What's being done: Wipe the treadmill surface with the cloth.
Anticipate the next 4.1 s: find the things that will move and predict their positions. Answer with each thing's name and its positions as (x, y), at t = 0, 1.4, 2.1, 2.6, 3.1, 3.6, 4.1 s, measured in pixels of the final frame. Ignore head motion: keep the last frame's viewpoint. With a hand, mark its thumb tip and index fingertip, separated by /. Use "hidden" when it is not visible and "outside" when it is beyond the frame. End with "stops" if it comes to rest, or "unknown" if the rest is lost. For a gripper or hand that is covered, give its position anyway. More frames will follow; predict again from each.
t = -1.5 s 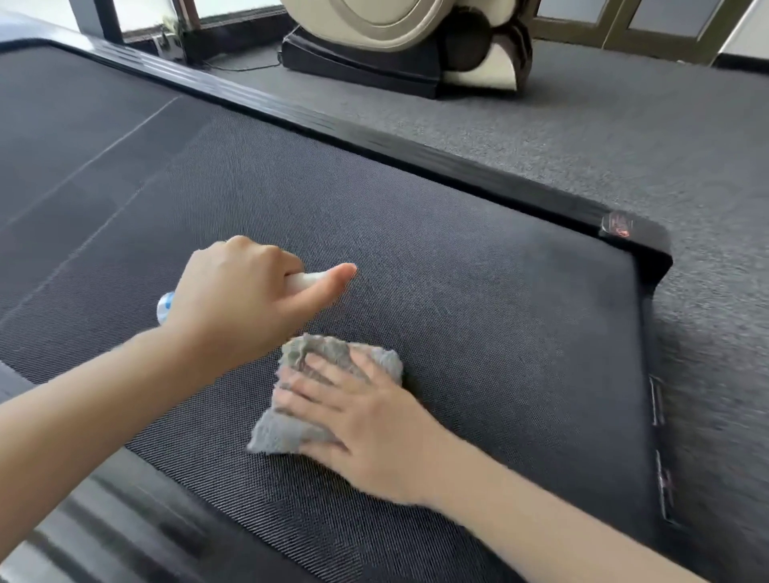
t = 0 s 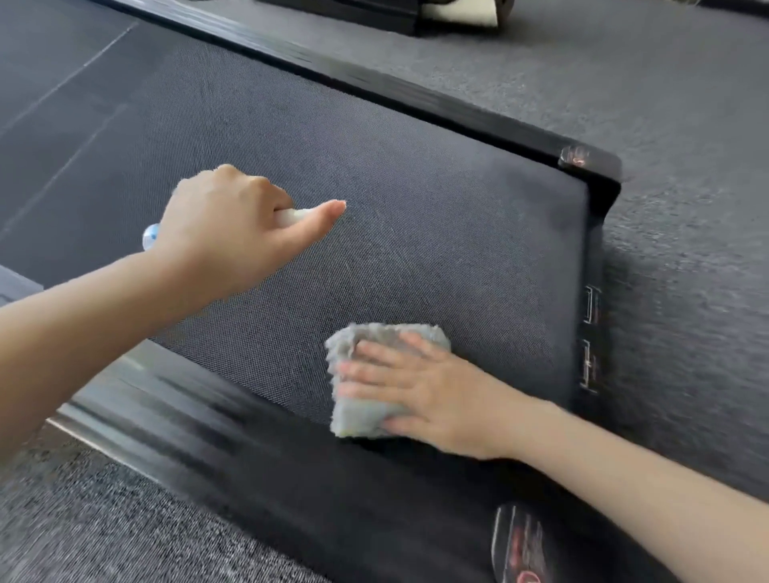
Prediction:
small white and blue spray bottle: (234, 226) (310, 342) (269, 261) (234, 217) (220, 187) (315, 151) (363, 146)
gray fluffy cloth: (382, 377) (536, 349) (523, 299) (344, 383) (368, 376) (378, 321) (378, 325)
left hand: (339, 206)/(250, 240) (429, 341)/(315, 354) (391, 246)/(283, 275) (340, 199)/(253, 234) (309, 169)/(249, 207) (395, 117)/(343, 153) (436, 112)/(389, 145)
right hand: (374, 415)/(338, 376) (523, 374)/(506, 319) (507, 322)/(488, 281) (336, 421)/(305, 384) (354, 419)/(330, 373) (358, 346)/(342, 305) (353, 347)/(342, 315)

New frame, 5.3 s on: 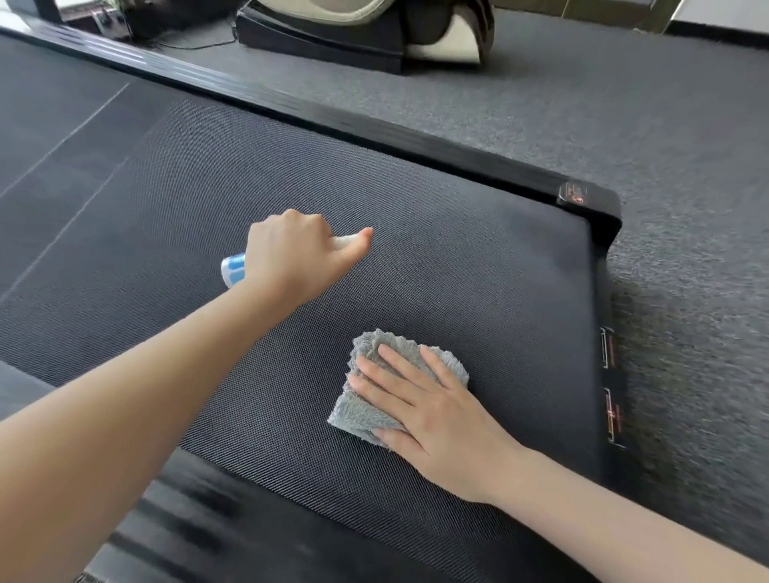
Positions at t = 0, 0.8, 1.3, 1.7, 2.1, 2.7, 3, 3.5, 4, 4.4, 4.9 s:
small white and blue spray bottle: (288, 257) (309, 247) (292, 234) (262, 237) (263, 227) (289, 264) (287, 288) (380, 292) (415, 301) (463, 308) (491, 294)
gray fluffy cloth: (394, 387) (388, 388) (479, 234) (412, 226) (380, 242) (401, 307) (445, 262) (443, 362) (564, 218) (517, 372) (567, 237)
left hand: (370, 229)/(314, 260) (380, 218)/(333, 251) (369, 204)/(312, 241) (338, 209)/(281, 247) (338, 193)/(279, 234) (369, 219)/(303, 272) (371, 235)/(301, 298) (447, 243)/(381, 297) (489, 263)/(418, 308) (533, 273)/(464, 315) (553, 258)/(488, 298)
right hand: (374, 421)/(352, 369) (364, 444)/(344, 377) (455, 244)/(458, 219) (384, 237)/(384, 220) (364, 263)/(352, 234) (396, 344)/(364, 309) (435, 285)/(406, 260) (449, 399)/(408, 381) (550, 226)/(546, 203) (529, 422)/(479, 381) (551, 252)/(536, 225)

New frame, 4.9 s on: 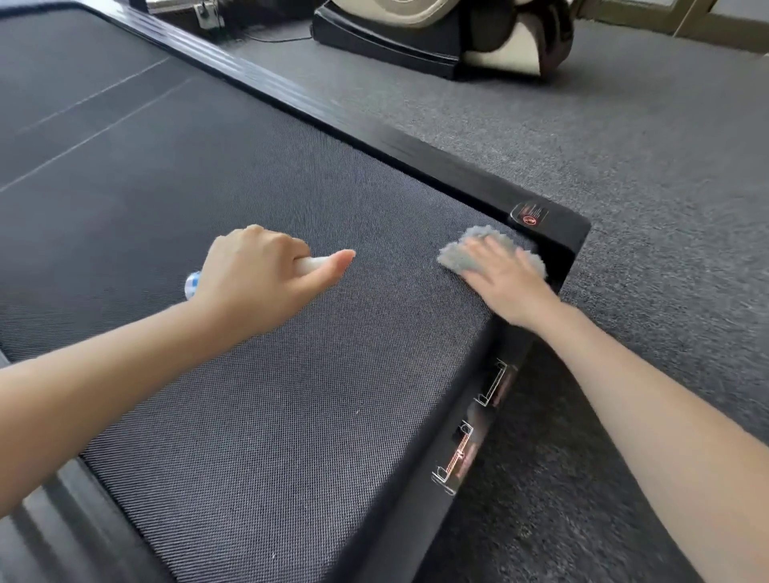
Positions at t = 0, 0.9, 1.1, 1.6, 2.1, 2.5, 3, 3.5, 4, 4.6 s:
small white and blue spray bottle: (261, 274) (428, 223) (426, 208) (389, 214) (293, 263) (221, 391) (167, 412) (188, 435) (178, 420) (243, 372)
gray fluffy cloth: (489, 256) (405, 343) (405, 343) (424, 306) (485, 239) (434, 279) (317, 377) (425, 317) (377, 462) (321, 509)
left hand: (348, 254)/(274, 280) (510, 199)/(454, 229) (496, 175)/(452, 210) (458, 186)/(406, 218) (369, 247)/(301, 262) (311, 397)/(235, 406) (272, 392)/(187, 409) (294, 430)/(201, 436) (283, 409)/(193, 424) (339, 367)/(254, 378)
right hand: (463, 268)/(462, 238) (380, 375)/(365, 337) (379, 374)/(364, 336) (408, 330)/(390, 293) (462, 249)/(462, 222) (411, 295)/(405, 260) (294, 429)/(271, 378) (405, 336)/(402, 294) (384, 504)/(339, 467) (319, 565)/(273, 518)

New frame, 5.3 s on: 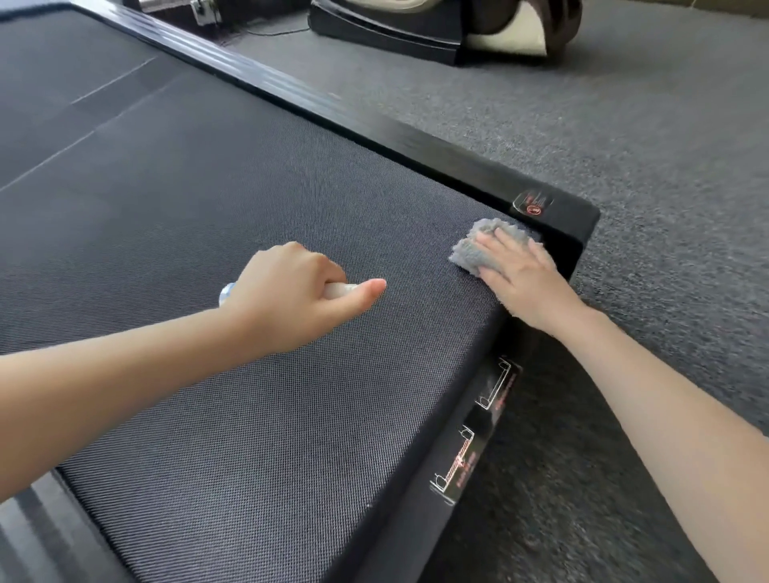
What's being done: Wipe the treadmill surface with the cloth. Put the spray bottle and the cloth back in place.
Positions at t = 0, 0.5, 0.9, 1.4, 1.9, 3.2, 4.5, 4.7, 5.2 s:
small white and blue spray bottle: (294, 293) (273, 336) (230, 351) (105, 452) outside (4, 582) outside outside hidden
gray fluffy cloth: (497, 250) (469, 293) (336, 479) (323, 507) (292, 545) (294, 556) (153, 250) outside hidden
left hand: (379, 284)/(305, 303) (369, 327)/(286, 336) (336, 341)/(240, 351) (226, 461)/(136, 457) (93, 505)/(42, 486) (178, 570)/(65, 561) outside outside unknown
right hand: (483, 266)/(479, 233) (443, 310)/(439, 275) (309, 538)/(285, 479) (298, 564)/(266, 506) outside/(245, 519) (261, 490)/(271, 426) (119, 117)/(137, 94) outside unknown

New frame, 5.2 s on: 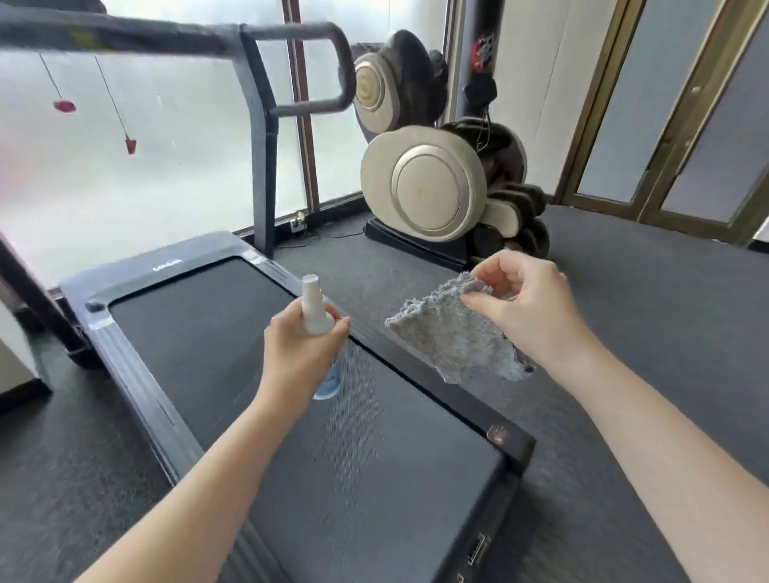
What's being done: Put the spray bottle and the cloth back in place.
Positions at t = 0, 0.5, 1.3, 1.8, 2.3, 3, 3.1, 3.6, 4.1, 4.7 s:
small white and blue spray bottle: (320, 337) outside hidden hidden outside outside outside outside outside outside
gray fluffy cloth: (460, 331) outside hidden hidden outside outside outside outside outside outside
left hand: (348, 320)/(335, 327) outside unknown
right hand: (461, 293)/(467, 285) outside unknown

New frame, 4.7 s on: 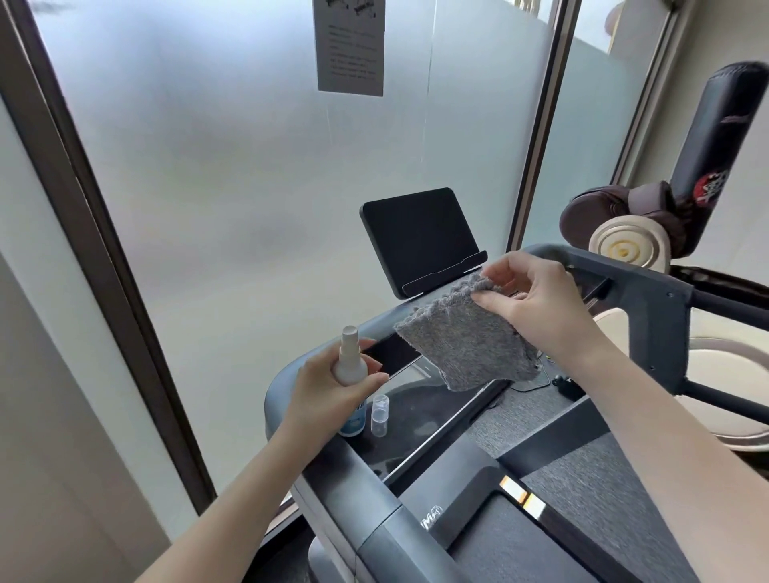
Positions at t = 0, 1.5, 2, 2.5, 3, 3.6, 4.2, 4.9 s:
gray fluffy cloth: (466, 335) (526, 335) (552, 335) (570, 324) (583, 326) (556, 331) (572, 324) (562, 338)
left hand: (387, 377)/(377, 353) (500, 268)/(516, 275) (521, 301)/(510, 287) (522, 304)/(520, 296) (529, 290)/(525, 287) (526, 280)/(529, 255) (549, 309)/(557, 312) (517, 271)/(531, 286)
right hand: (470, 290)/(477, 283) (577, 297)/(576, 277) (560, 283)/(561, 282) (601, 279)/(612, 265) (614, 285)/(620, 263) (602, 299)/(604, 290) (627, 316)/(615, 283) (614, 262)/(593, 282)

